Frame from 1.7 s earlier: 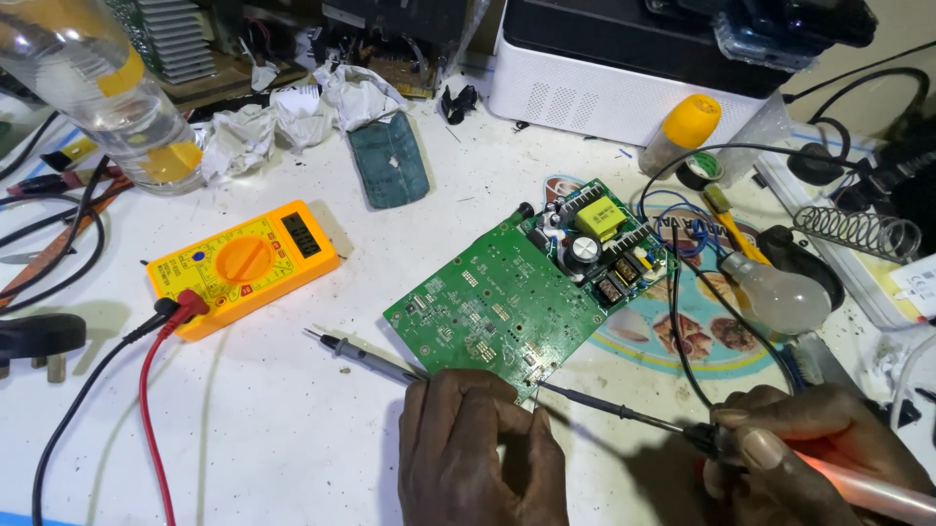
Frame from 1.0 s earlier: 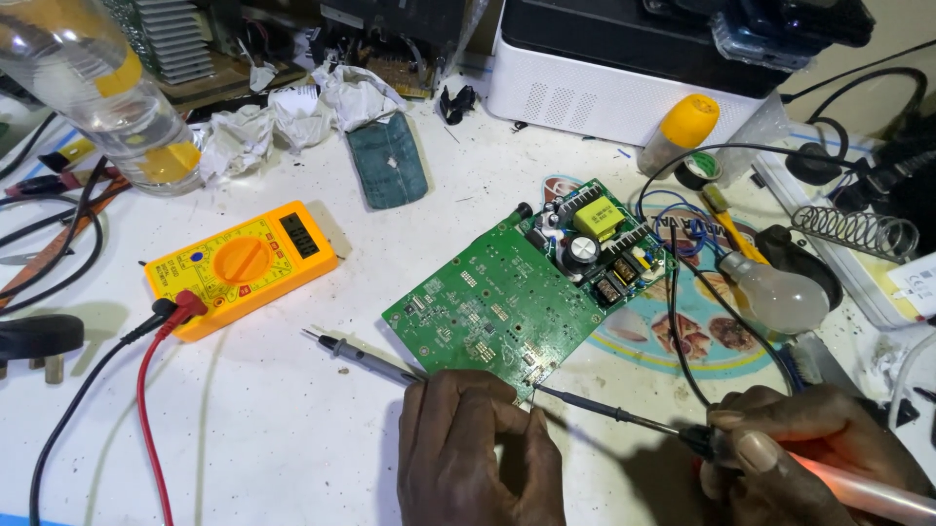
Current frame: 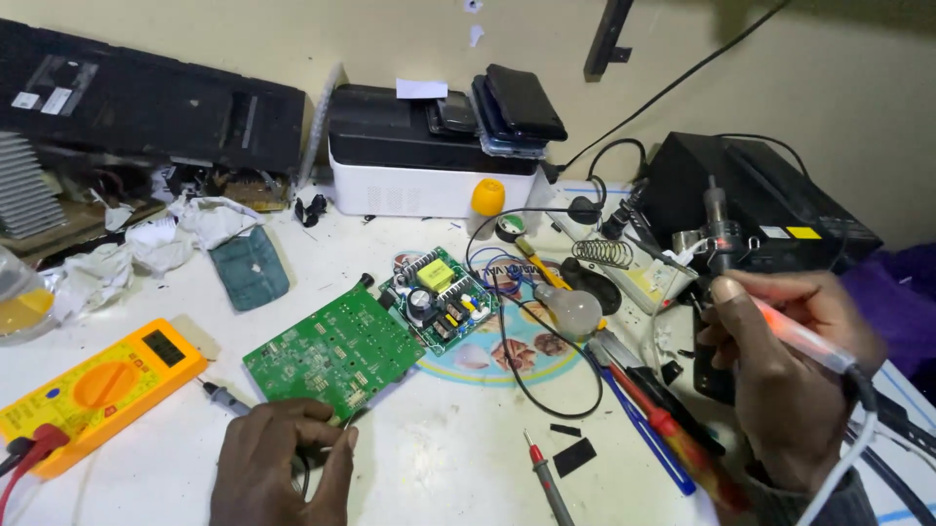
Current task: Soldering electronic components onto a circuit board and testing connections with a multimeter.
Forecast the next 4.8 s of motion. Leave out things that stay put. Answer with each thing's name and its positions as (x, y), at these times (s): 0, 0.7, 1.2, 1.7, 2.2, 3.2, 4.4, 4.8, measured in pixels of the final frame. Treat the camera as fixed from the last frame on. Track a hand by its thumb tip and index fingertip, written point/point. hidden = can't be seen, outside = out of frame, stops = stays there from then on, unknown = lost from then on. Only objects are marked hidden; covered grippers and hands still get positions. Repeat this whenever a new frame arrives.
soldering iron with glowing handle: (766, 314) (698, 313) (667, 314) (655, 307) (644, 296) stops
multimeter probe with black lead: (228, 400) (228, 400) (228, 400) (228, 400) (228, 400) (228, 400) (217, 295) (249, 336)
multimeter probe with red lead: (548, 482) (548, 482) (548, 482) (548, 482) (548, 482) (549, 475) (443, 336) (413, 353)
coil of silver solder wire: (304, 465) (294, 445) (296, 447) (290, 450) outside stops
left hand: (347, 432)/(338, 438) (327, 419)/(315, 409) (332, 422)/(318, 411) (321, 421)/(307, 417) (134, 219)/(144, 240) (195, 295)/(209, 300) (249, 295)/(283, 297) (266, 326)/(302, 348)
right hand: (725, 277)/(735, 284) (675, 287)/(688, 299) (644, 305)/(653, 293) (642, 351)/(643, 273) (481, 460)/(437, 438) (536, 511)/(525, 458) (381, 345)/(378, 344) (351, 375)/(356, 368)

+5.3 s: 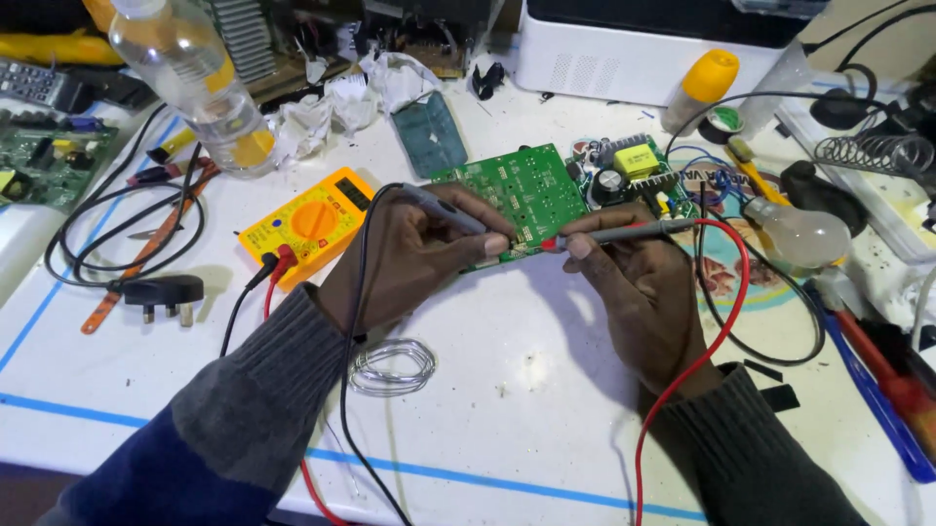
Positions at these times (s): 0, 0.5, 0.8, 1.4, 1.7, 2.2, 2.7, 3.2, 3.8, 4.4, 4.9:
multimeter probe with black lead: (453, 218) (447, 246) (450, 257) (447, 269) (443, 266) (448, 259) (458, 244) (463, 109) (481, 123) (481, 93) (536, 136)
multimeter probe with red lead: (622, 234) (611, 243) (606, 248) (605, 251) (602, 251) (599, 253) (690, 225) (778, 199) (738, 221) (701, 232) (651, 249)
left hand: (510, 241)/(510, 238) (500, 258)/(507, 245) (500, 265)/(507, 251) (489, 268)/(500, 266) (481, 263)/(495, 263) (494, 263)/(505, 251) (505, 250)/(514, 236) (448, 128)/(471, 132) (490, 145)/(485, 162) (484, 132)/(510, 132) (535, 155)/(551, 132)
right hand: (577, 241)/(563, 242) (561, 250)/(558, 251) (559, 252)/(555, 248) (557, 252)/(548, 248) (552, 251)/(545, 247) (554, 251)/(546, 242) (640, 213)/(638, 208) (734, 172)/(733, 171) (698, 188)/(684, 179) (674, 202)/(679, 188) (654, 233)/(643, 210)

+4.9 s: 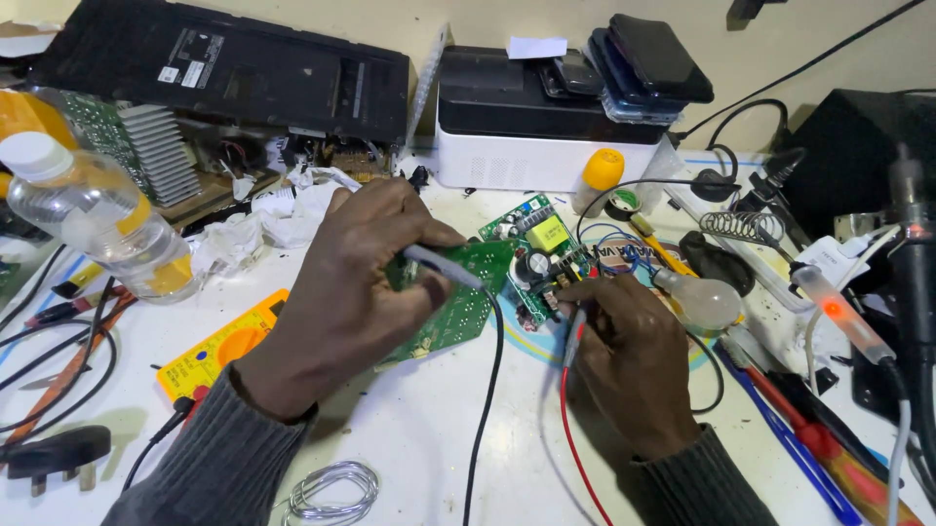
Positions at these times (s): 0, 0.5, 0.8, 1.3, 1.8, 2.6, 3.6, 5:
large green circuit board: (450, 302) (478, 304) (416, 325) (471, 359) (459, 391) (472, 397) (456, 389) (453, 389)
power supply board with yellow transformer: (540, 254) (543, 258) (540, 275) stops
multimeter probe with black lead: (443, 266) (471, 404) (482, 461) (510, 440) (394, 315) (435, 338) (404, 313) (382, 294)
multimeter probe with red lead: (576, 333) (583, 334) (589, 329) (604, 329) (605, 319) (549, 355) (519, 419) (517, 407)
left hand: (449, 275)/(460, 253) (447, 367)/(458, 355) (475, 401)/(452, 419) (532, 408)/(505, 397) (449, 299)/(468, 305) (476, 327)/(488, 328) (461, 330)/(415, 332) (460, 319)/(391, 317)
right hand: (574, 323)/(561, 302) (575, 312)/(574, 302) (584, 309)/(580, 297) (604, 315)/(593, 292) (569, 306)/(555, 298) (514, 339)/(511, 323) (475, 465)/(495, 438) (477, 448)/(492, 427)

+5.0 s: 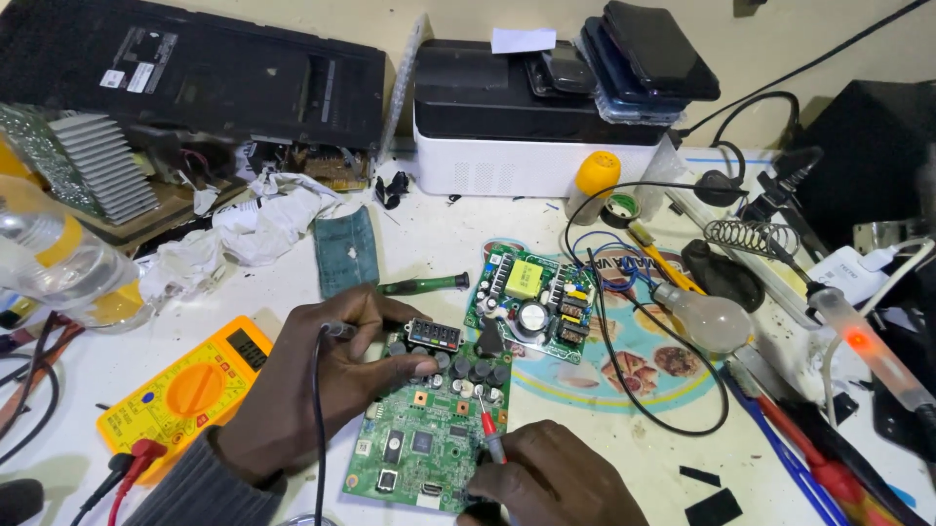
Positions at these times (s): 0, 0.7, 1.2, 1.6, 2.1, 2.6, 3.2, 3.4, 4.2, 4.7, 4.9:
large green circuit board: (430, 425) (424, 439) (437, 448) (437, 448) (437, 448) (439, 437) (409, 380) (405, 371) (406, 351) stops
multimeter probe with black lead: (339, 330) (336, 344) (394, 325) (417, 338) (414, 341) (383, 314) (377, 286) (348, 273) (427, 460) (434, 449) (427, 445)
multimeter probe with red lead: (497, 453) (567, 415) (611, 359) (580, 372) (587, 379) (579, 409) outside (464, 520) (588, 407) (580, 382) (579, 377)
left hand: (431, 356)/(350, 357) (385, 314)/(406, 335) (433, 347)/(433, 353) (453, 351)/(450, 354) (453, 352)/(450, 357) (422, 330)/(423, 330) (411, 297)/(420, 302) (388, 284)/(398, 288) (468, 442)/(462, 405) (467, 431)/(459, 412) (469, 429)/(464, 412)
right hand: (451, 503)/(469, 477) (527, 407)/(519, 370) (566, 343)/(557, 348) (537, 364)/(531, 377) (549, 363)/(545, 379) (530, 402)/(523, 381) outside/(385, 505) (439, 519)/(407, 483) (533, 392)/(548, 400) (539, 374)/(531, 378) (540, 368)/(533, 380)

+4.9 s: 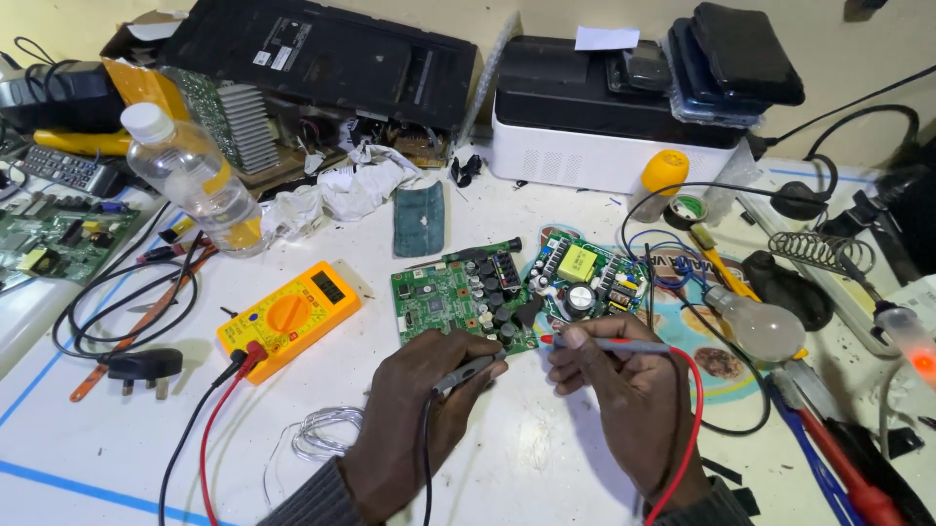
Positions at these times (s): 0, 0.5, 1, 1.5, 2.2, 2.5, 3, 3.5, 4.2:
multimeter probe with black lead: (465, 374) (482, 381) (488, 387) (494, 391) (492, 389) (492, 391) (490, 385) (477, 379) outside
multimeter probe with red lead: (608, 345) (602, 347) (600, 348) (596, 349) (597, 350) (597, 351) (596, 352) (625, 346) (711, 525)
coil of silver solder wire: (328, 435) (328, 435) (328, 435) (328, 435) (328, 435) (328, 435) (328, 435) (328, 435) (341, 482)
left hand: (502, 368)/(500, 355) (504, 372)/(505, 352) (506, 371)/(511, 351) (510, 374)/(518, 348) (507, 373)/(515, 349) (499, 376)/(518, 348) (499, 373)/(517, 348) (501, 374)/(504, 354) (356, 497)/(357, 446)
right hand: (573, 330)/(566, 343) (565, 333)/(553, 339) (564, 336)/(552, 345) (561, 337)/(549, 345) (562, 339)/(551, 346) (560, 340)/(549, 348) (559, 341)/(549, 349) (597, 348)/(587, 326) outside

